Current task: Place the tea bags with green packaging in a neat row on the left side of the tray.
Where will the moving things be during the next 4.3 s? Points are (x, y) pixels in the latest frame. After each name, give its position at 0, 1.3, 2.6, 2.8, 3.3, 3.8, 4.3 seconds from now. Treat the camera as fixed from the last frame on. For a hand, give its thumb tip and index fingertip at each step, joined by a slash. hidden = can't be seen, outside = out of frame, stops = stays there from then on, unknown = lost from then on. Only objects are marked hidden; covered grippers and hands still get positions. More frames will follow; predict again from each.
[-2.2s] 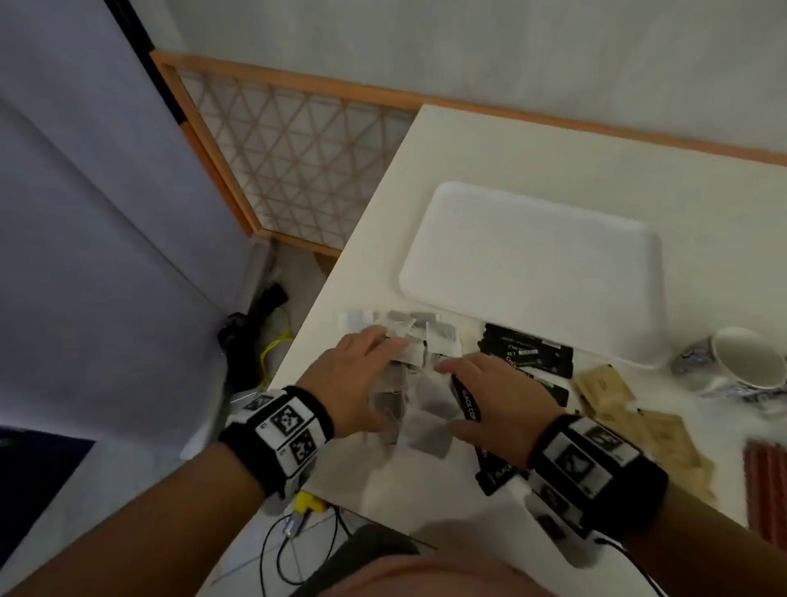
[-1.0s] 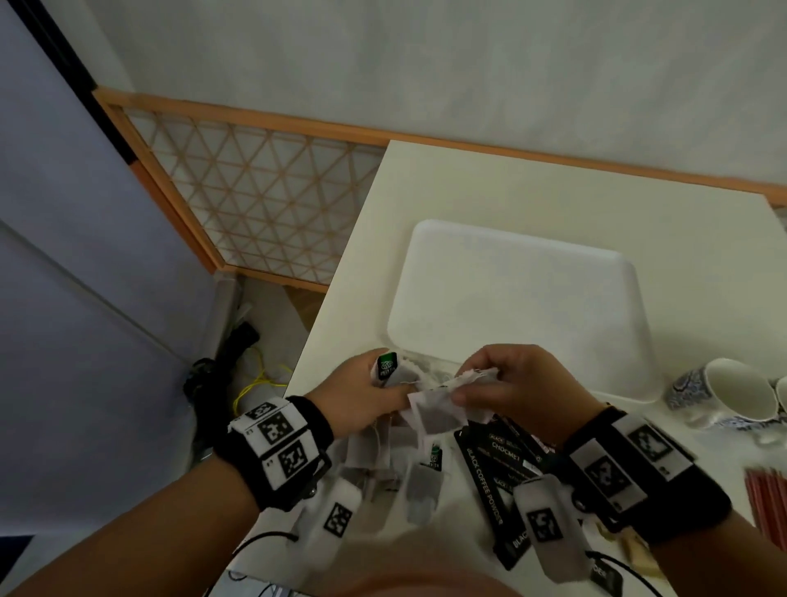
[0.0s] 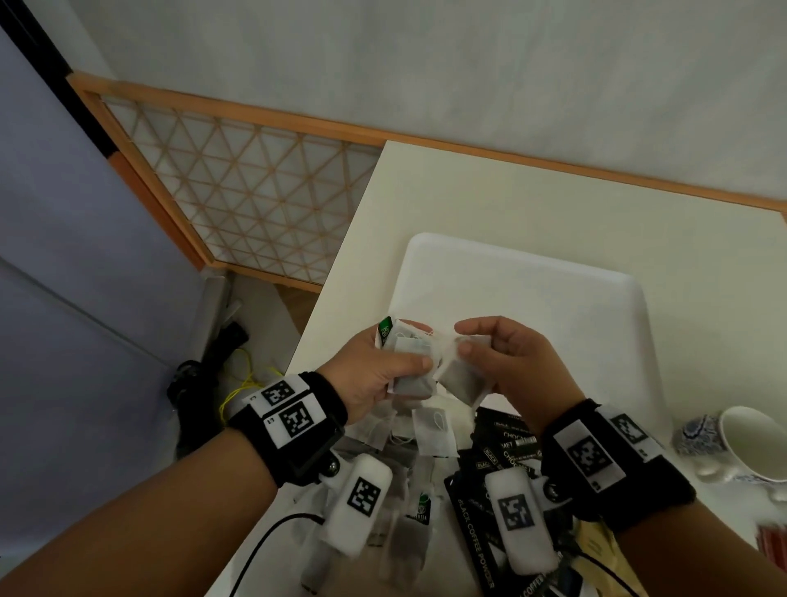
bunch of white tea bags: (422, 364) (430, 300) (402, 283) (404, 284) (410, 280) (420, 272) (418, 270)
tea bag with green tag: hidden hidden (436, 238) (444, 238) (453, 247) (455, 237) (456, 226)
left hand: (432, 365)/(435, 338) (442, 294)/(449, 285) (412, 282)/(411, 269) (415, 285)/(416, 270) (418, 283)/(423, 270) (430, 274)/(431, 257) (424, 272)/(427, 254)
right hand: (460, 345)/(456, 332) (458, 289)/(456, 277) (441, 228)/(441, 229) (452, 225)/(448, 226) (458, 232)/(453, 234) (434, 239)/(429, 244) (437, 258)/(429, 245)

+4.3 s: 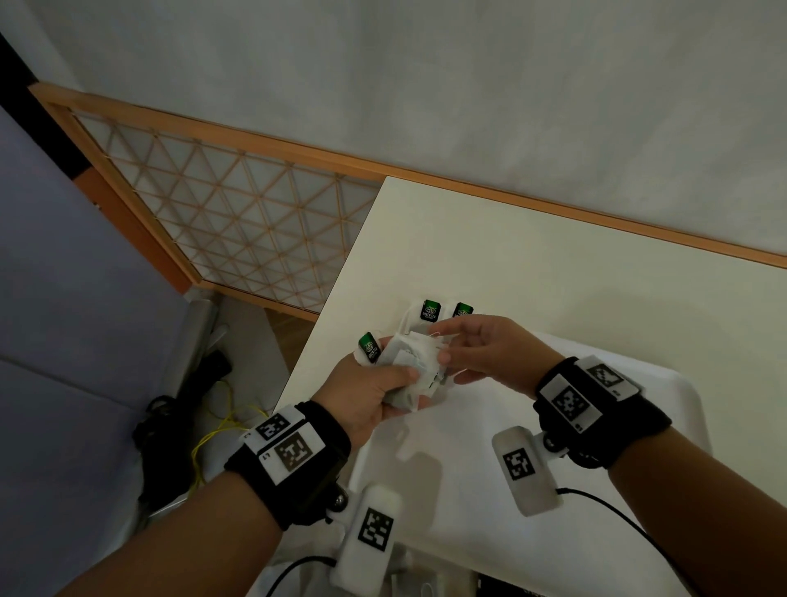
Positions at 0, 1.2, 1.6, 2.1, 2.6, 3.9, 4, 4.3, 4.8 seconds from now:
bunch of white tea bags: (411, 367) (377, 359) (371, 356) (392, 358) (392, 369) (406, 359) (405, 361) (405, 357) (401, 365)
tea bag with green tag: hidden (445, 338) (418, 328) stops
tea bag with green tag: hidden hidden hidden hidden (444, 346) hidden hidden hidden (459, 329)
left hand: (418, 373)/(423, 345) (386, 363)/(385, 345) (381, 359)/(375, 342) (402, 362)/(397, 348) (401, 362)/(409, 354) (415, 348)/(415, 338) (401, 334)/(408, 333) (401, 347)/(409, 346) (411, 361)/(419, 355)
right hand: (435, 357)/(426, 337) (451, 329)/(443, 339) (430, 324)/(427, 319) (444, 329)/(432, 297) (455, 337)/(447, 341) (420, 357)/(425, 336) (423, 361)/(428, 340) (458, 346)/(453, 344) (438, 365)/(418, 349)

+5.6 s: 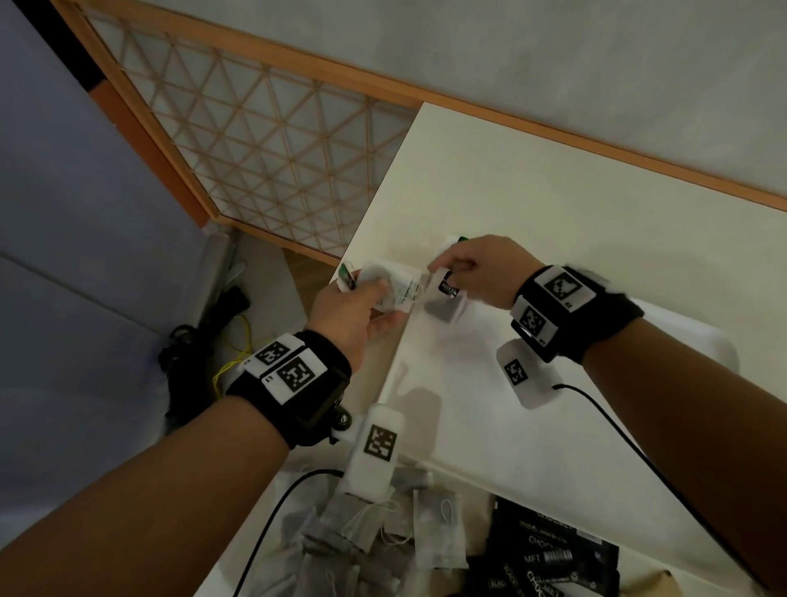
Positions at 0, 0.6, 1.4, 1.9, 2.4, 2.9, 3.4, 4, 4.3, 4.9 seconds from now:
bunch of white tea bags: (389, 287) (409, 277) (404, 287) (403, 282) (433, 293) hidden hidden hidden hidden hidden
tea bag with green tag: (445, 295) (453, 279) (452, 271) stops
tea bag with green tag: hidden hidden (478, 318) (488, 295) (487, 286) (486, 277) stops
tea bag with green tag: hidden hidden hidden hidden hidden (437, 323) (444, 299) (442, 290) stops
tea bag with green tag: hidden hidden hidden hidden hidden hidden (410, 301) (456, 305) (478, 315) (479, 310)
left hand: (387, 283)/(388, 272) (401, 273)/(406, 271) (396, 277)/(402, 277) (403, 292)/(406, 276) (418, 286)/(421, 276) (381, 261)/(400, 283) (408, 304)/(420, 300) (425, 311)/(447, 302) (429, 310)/(450, 302) (440, 311)/(449, 299)
right hand: (456, 270)/(429, 265) (454, 270)/(438, 243) (485, 306)/(473, 299) (497, 278)/(494, 272) (465, 303)/(443, 265) (460, 308)/(446, 319) (464, 275)/(459, 258) (474, 301)/(464, 313) (487, 305)/(485, 288) (498, 288)/(507, 262)

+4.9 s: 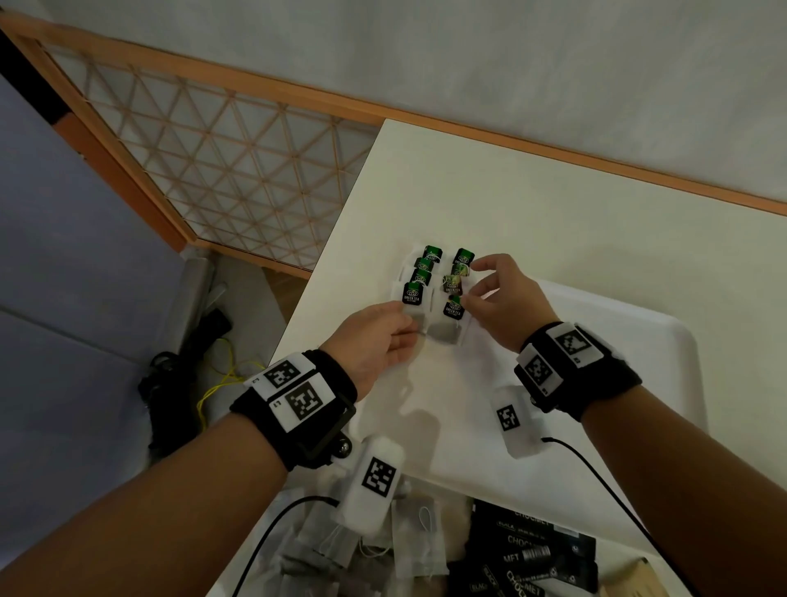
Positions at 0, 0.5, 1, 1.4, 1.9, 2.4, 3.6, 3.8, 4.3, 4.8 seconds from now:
bunch of white tea bags: hidden (372, 511) (372, 511) (370, 516) (376, 506) (386, 491) (387, 469) (390, 451) (382, 434) (364, 432)
left hand: (408, 320)/(416, 308) (356, 415)/(360, 396) outside/(356, 509) outside/(363, 513) outside/(352, 539) (352, 594)/(352, 542) (399, 460)/(421, 500) (403, 468)/(438, 469) (398, 454)/(420, 446) (380, 434)/(393, 441)
right hand: (464, 294)/(471, 268) (427, 460)/(414, 440) outside/(365, 518) outside/(360, 524) outside/(370, 517) (401, 571)/(411, 552) (392, 583)/(354, 507) (387, 582)/(373, 493) (433, 508)/(426, 492) (473, 414)/(458, 399)

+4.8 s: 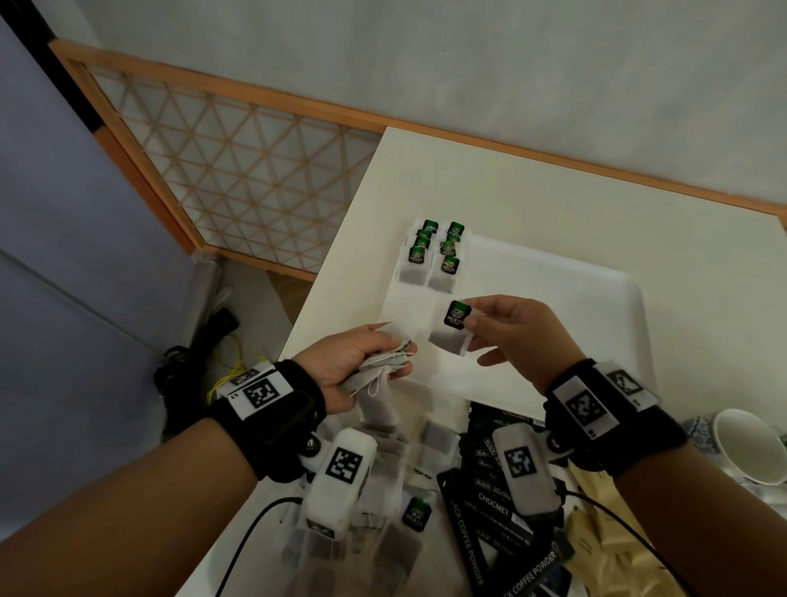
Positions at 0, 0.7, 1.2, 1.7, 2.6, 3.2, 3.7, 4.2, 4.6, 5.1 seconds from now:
bunch of white tea bags: (380, 364) (381, 318) (385, 316) (393, 324) (379, 322) (383, 316) (389, 303) (386, 304) (373, 312) (369, 309)
tea bag with green tag: (451, 326) (406, 266) (409, 260) stops
tea bag with green tag: hidden hidden hidden hidden hidden hidden hidden (398, 311) (416, 282) (407, 281)
left hand: (399, 337)/(410, 339) (390, 292)/(405, 299) (383, 284)/(408, 295) (393, 287)/(415, 306) (386, 287)/(401, 298) (390, 280)/(404, 291) (393, 273)/(406, 277) (389, 282)/(390, 276) (378, 291)/(380, 285) (372, 288)/(375, 283)
right hand: (468, 319)/(457, 310) (418, 267)/(415, 264) (424, 258)/(428, 252) (422, 285)/(416, 279) (452, 281)/(455, 276) (461, 269)/(473, 252) (451, 272)/(443, 241) (407, 319)/(417, 293) (433, 304)/(423, 288) (416, 298)/(414, 278)

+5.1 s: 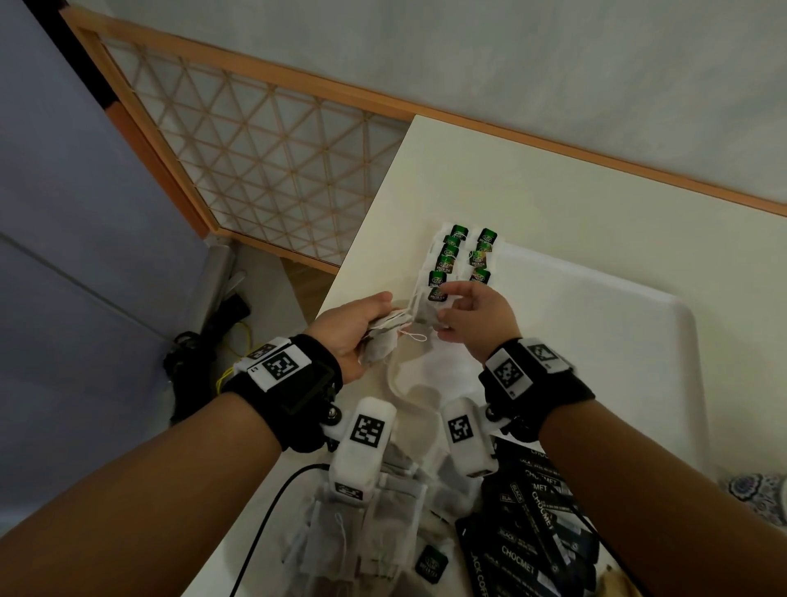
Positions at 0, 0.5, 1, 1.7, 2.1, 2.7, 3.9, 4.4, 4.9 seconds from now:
bunch of white tea bags: (389, 327) (394, 328) (400, 334) (421, 361) (419, 358) (405, 343) (420, 331) (416, 344) (361, 323)
tea bag with green tag: hidden hidden (420, 327) (452, 309) (438, 334) (467, 319) stops
tea bag with green tag: hidden hidden hidden hidden hidden hidden hidden (437, 325) (427, 358)
left hand: (393, 304)/(397, 298) (394, 306)/(399, 298) (410, 311)/(415, 303) (423, 304)/(447, 337) (441, 329)/(448, 332) (397, 341)/(418, 316) (412, 337)/(436, 312) (423, 323)/(433, 315) (352, 331)/(359, 292)
right hand: (441, 314)/(439, 293) (441, 301)/(453, 287) (432, 322)/(431, 320) (480, 314)/(481, 307) (475, 324)/(472, 314) (480, 314)/(489, 299) (504, 284)/(515, 259) (448, 328)/(440, 319) (438, 341)/(424, 336)

